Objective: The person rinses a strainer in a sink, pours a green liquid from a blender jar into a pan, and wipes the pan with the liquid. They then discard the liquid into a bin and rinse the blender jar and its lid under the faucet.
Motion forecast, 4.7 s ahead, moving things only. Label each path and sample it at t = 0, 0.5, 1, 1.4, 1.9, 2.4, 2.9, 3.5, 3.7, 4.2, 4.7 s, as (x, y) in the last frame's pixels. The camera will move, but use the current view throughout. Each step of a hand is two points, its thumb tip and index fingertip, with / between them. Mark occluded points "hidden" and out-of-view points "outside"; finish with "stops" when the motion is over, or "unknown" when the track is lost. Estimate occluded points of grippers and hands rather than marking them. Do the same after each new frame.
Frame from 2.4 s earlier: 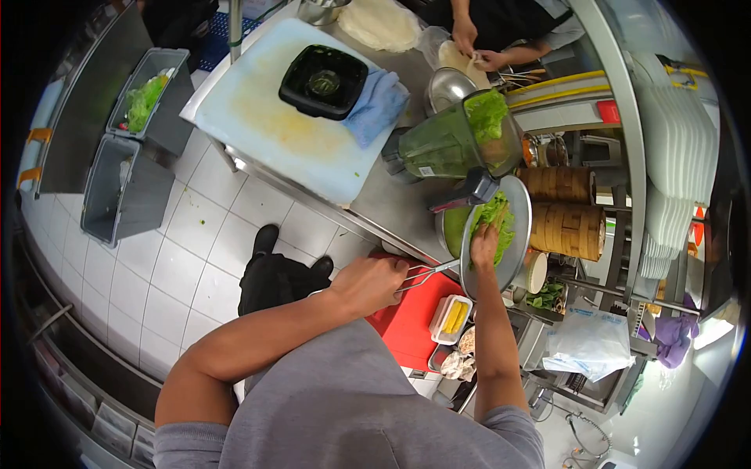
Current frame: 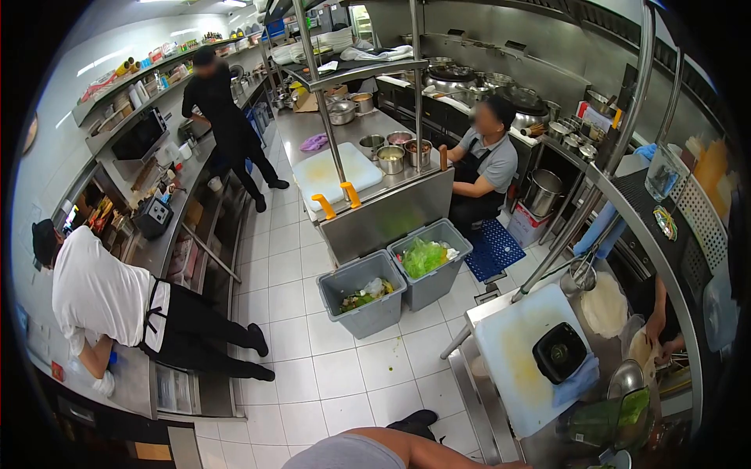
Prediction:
round metal mesh strainer with wire handle: hidden hidden hidden outside outside outside (360, 341) (333, 273) (334, 266) (321, 269) (325, 267)

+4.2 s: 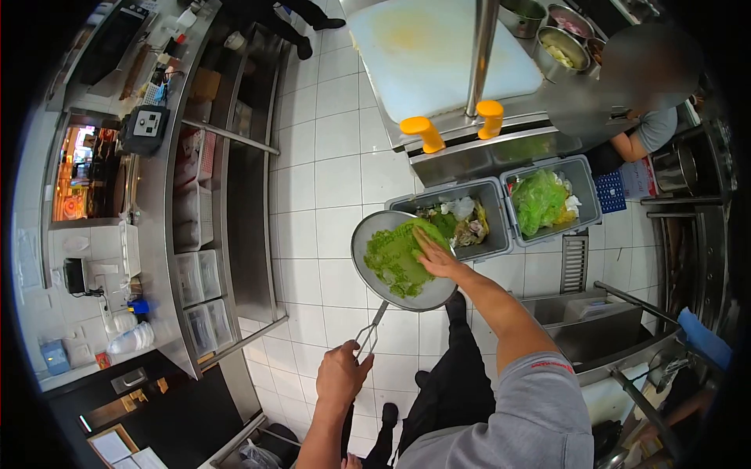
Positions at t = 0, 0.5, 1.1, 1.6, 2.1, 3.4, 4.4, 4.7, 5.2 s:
round metal mesh strainer with wire handle: (404, 260) (411, 255) (404, 258) (394, 266) (386, 315) outside outside outside outside
left hand: (371, 359)/(356, 351) (377, 350)/(363, 342) (366, 358)/(353, 347) (368, 369)/(355, 361) (382, 400)/(373, 389) outside outside outside outside
right hand: (418, 255)/(417, 229) (418, 247)/(413, 228) (425, 258)/(418, 232) (462, 222)/(460, 215) (438, 229)/(433, 226) outside outside outside outside

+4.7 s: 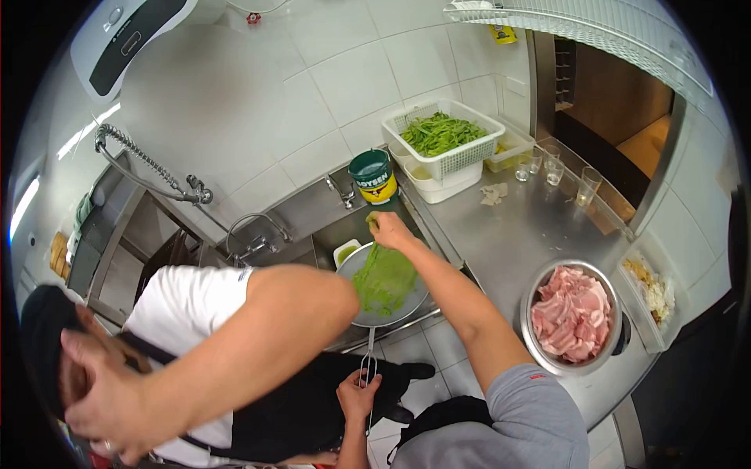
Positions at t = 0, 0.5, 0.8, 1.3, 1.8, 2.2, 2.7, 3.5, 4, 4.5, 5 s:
round metal mesh strainer with wire handle: (381, 284) (359, 251) (353, 239) (345, 234) (344, 231) (347, 230) (346, 226) (343, 222) (331, 230) (325, 223) (315, 227)
left hand: (380, 377)/(365, 373) (357, 319)/(349, 313) (347, 290)/(353, 290) (337, 273)/(349, 275) (328, 265)/(340, 269) (331, 267)/(343, 270) (328, 264)/(339, 265) (315, 265)/(327, 266) (301, 274)/(315, 274) (309, 250)/(324, 247) (312, 264)/(315, 252)
right hand: (373, 226)/(370, 219) (351, 203)/(354, 192) (344, 196)/(349, 182) (344, 216)/(347, 218) (335, 218)/(338, 222) (323, 200)/(321, 211) (334, 214)/(338, 221) (333, 212)/(339, 219) (332, 207)/(336, 213) (337, 212)/(338, 218) (327, 201)/(327, 206)

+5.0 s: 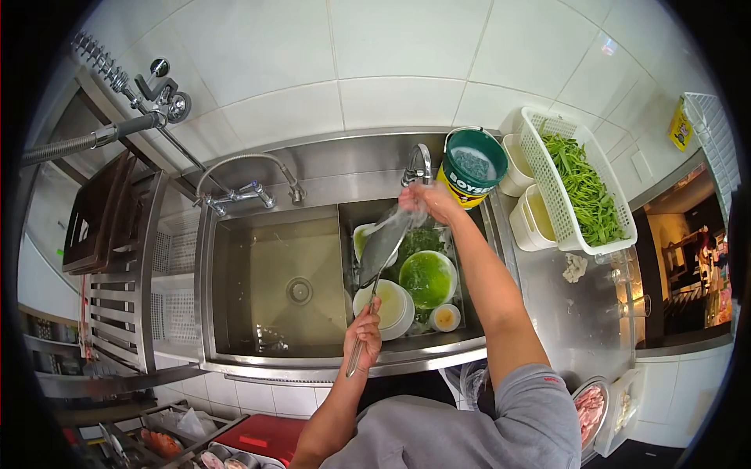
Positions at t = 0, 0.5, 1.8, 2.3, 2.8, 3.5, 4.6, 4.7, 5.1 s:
round metal mesh strainer with wire handle: (384, 244) (408, 254) (432, 251) (421, 251) (416, 248) (400, 279) (207, 460) outside (130, 444)
left hand: (364, 309)/(377, 297) (378, 341)/(388, 339) (420, 319)/(425, 318) (416, 331)/(424, 328) (414, 330)/(423, 326) (385, 387)/(396, 375) outside outside outside/(184, 465)
right hand: (407, 193)/(402, 199) (412, 197)/(409, 202) (404, 190)/(399, 196) (441, 194)/(430, 188) (440, 184)/(436, 187) (451, 258)/(448, 253) (330, 416)/(325, 413) (294, 430)/(291, 428) (180, 427)/(182, 425)

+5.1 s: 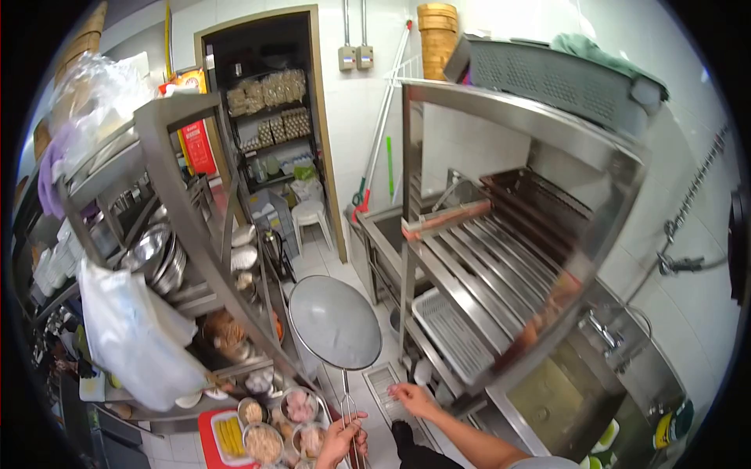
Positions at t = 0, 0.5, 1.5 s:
round metal mesh strainer with wire handle: (334, 321) (327, 197) (305, 197)
left hand: (360, 423)/(367, 418) (353, 274)/(354, 272) (297, 212)/(302, 218)
right hand: (395, 388)/(391, 387) (342, 250)/(342, 253) (308, 211)/(308, 213)

